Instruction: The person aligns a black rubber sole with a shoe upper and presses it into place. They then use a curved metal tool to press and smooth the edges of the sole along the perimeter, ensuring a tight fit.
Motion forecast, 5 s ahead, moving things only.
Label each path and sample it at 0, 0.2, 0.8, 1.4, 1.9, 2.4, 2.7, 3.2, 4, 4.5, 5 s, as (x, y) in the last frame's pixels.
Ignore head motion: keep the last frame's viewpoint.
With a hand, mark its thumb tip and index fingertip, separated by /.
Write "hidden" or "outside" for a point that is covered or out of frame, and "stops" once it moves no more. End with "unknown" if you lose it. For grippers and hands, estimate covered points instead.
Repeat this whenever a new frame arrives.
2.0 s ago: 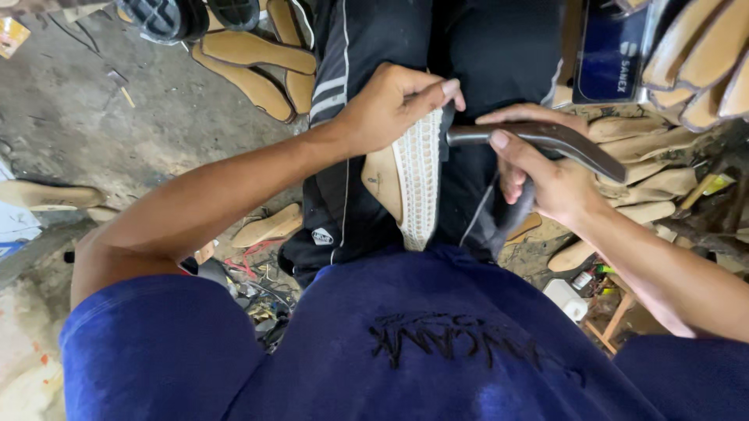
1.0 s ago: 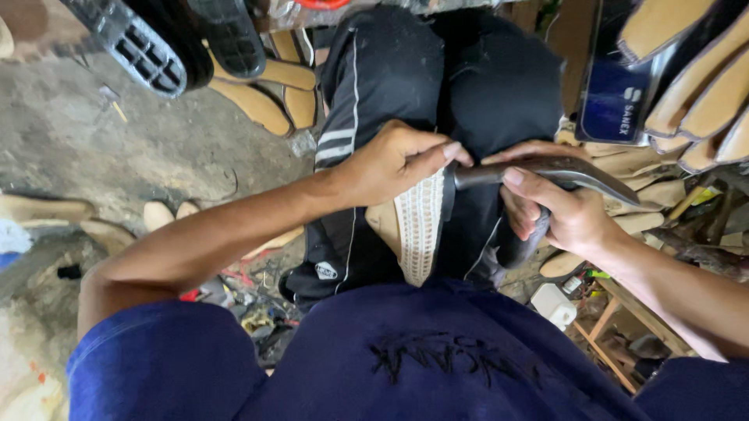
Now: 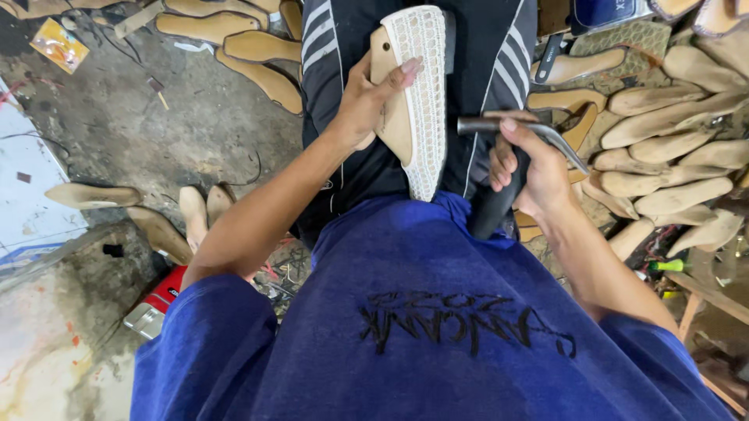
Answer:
white woven shoe with black sole on wooden last: (415, 99) (415, 97) (405, 93) (405, 88) (394, 82) (366, 30) (424, 73) (440, 116) (382, 85) (429, 64) (418, 67)
curved metal tool with black handle: (517, 143) (518, 161) (507, 152) (518, 119) (522, 136) (478, 206) stops
left hand: (407, 68)/(410, 48) (403, 64)/(407, 48) (388, 58)/(390, 42) (389, 52)/(390, 40) (369, 43)/(367, 18) (265, 8)/outside (329, 42)/(307, 11) (453, 141)/(458, 69) (326, 39)/outside (301, 35)/outside (286, 30)/outside
right hand: (509, 126)/(487, 125) (508, 142)/(488, 138) (482, 140)/(474, 132) (470, 109)/(468, 106) (475, 130)/(469, 111) (460, 150)/(526, 61) (458, 107)/(491, 56) (451, 134)/(468, 74) (395, 184)/(444, 57) (459, 114)/(494, 65) (451, 127)/(476, 73)

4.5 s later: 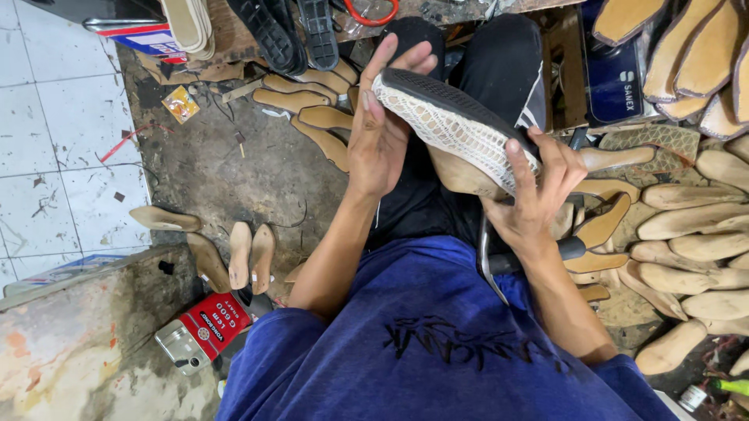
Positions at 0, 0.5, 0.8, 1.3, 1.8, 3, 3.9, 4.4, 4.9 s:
white woven shoe with black sole on wooden last: (459, 134) (450, 137) (449, 137) (454, 137) (490, 147) (480, 146) (453, 124) (443, 80) (434, 78)
left hand: (366, 103)/(389, 46) (355, 100)/(383, 52) (354, 103)/(382, 54) (373, 98)/(391, 54) (449, 130)/(436, 74) (427, 136)/(430, 71) (406, 99)/(395, 55) (489, 171)/(419, 105) (475, 159)/(407, 99)
right hand: (485, 180)/(511, 140) (477, 190)/(497, 144) (473, 194)/(498, 151) (471, 206)/(505, 153) (535, 191)/(476, 160) (519, 209)/(508, 153) (482, 191)/(491, 144) (449, 168)/(483, 107) (444, 174)/(470, 103)

